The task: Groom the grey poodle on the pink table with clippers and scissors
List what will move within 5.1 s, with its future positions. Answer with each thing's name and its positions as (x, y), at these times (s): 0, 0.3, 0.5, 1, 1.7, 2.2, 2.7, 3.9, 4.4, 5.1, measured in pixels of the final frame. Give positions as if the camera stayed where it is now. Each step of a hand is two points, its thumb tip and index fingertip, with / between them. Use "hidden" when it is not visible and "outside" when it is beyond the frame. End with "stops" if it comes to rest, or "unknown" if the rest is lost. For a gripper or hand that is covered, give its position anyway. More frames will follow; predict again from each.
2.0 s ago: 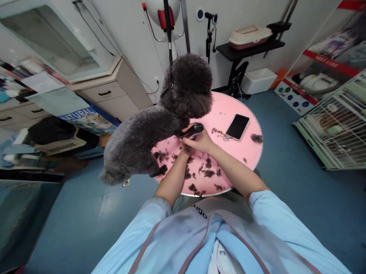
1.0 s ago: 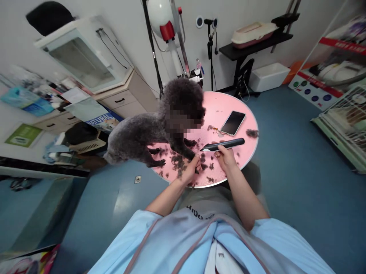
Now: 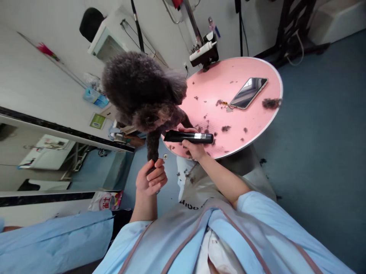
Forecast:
black and white electric clippers: (189, 138) (176, 152) (168, 161) (163, 155) (156, 154) (152, 153) (158, 158) (187, 150) (187, 146) (165, 146)
grey poodle: (150, 103) (142, 107) (137, 108) (141, 103) (131, 119) (122, 122) (128, 119) (141, 106) stops
left hand: (157, 159)/(154, 167) (142, 172)/(140, 181) (135, 175)/(131, 185) (126, 176)/(126, 188) (124, 176)/(123, 193) (114, 174)/(110, 194) (114, 170)/(110, 188) (111, 169)/(108, 185) stops
right hand: (180, 141)/(183, 132) (167, 159)/(168, 148) (161, 165)/(159, 155) (156, 159)/(154, 151) unknown

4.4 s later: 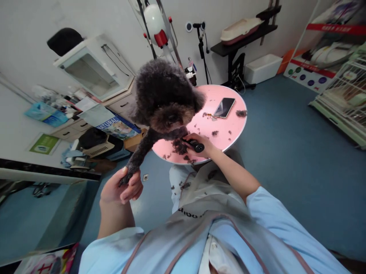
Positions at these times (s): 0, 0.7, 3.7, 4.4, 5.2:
black and white electric clippers: (194, 145) (169, 150) (187, 158) (191, 115) (181, 135)
grey poodle: (166, 108) (165, 107) hidden (155, 125) (145, 127)
right hand: (187, 147)/(186, 138) (172, 152)/(172, 141) (187, 163)/(188, 162) (185, 116)/(186, 117) (178, 132)/(177, 134)

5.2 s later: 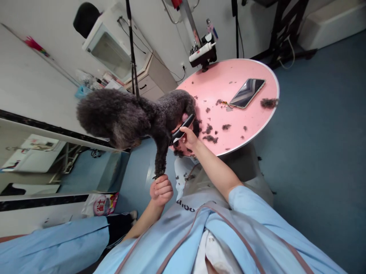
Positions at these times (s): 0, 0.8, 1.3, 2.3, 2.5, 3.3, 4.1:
black and white electric clippers: (183, 129) (175, 146) (181, 130) (174, 125) (173, 124) (137, 96) (150, 130)
left hand: (166, 179)/(160, 186) (165, 176)/(160, 183) (162, 183)/(157, 186) (154, 180)/(153, 186) (155, 179)/(154, 185) (163, 173)/(162, 181) (165, 171)/(169, 178)
right hand: (180, 126)/(179, 128) (171, 147)/(172, 146) (173, 129)/(175, 133) unknown

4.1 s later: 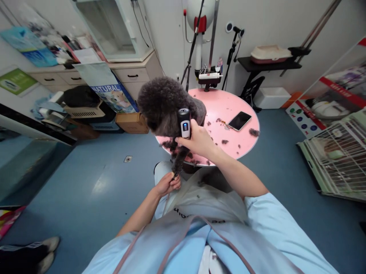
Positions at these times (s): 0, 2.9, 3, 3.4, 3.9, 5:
black and white electric clippers: (185, 126) hidden (321, 156) (228, 141) (205, 137) (203, 134)
grey poodle: (169, 113) hidden (192, 82) (191, 87) (189, 87) (193, 81)

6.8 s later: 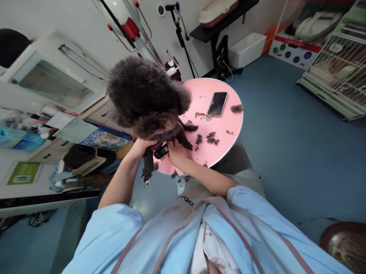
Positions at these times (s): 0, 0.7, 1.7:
black and white electric clippers: (163, 151) (163, 154) (155, 150)
grey poodle: (152, 110) (153, 108) (160, 109)
left hand: (159, 142)/(160, 133) (158, 142)/(157, 138) (159, 143)/(155, 142)

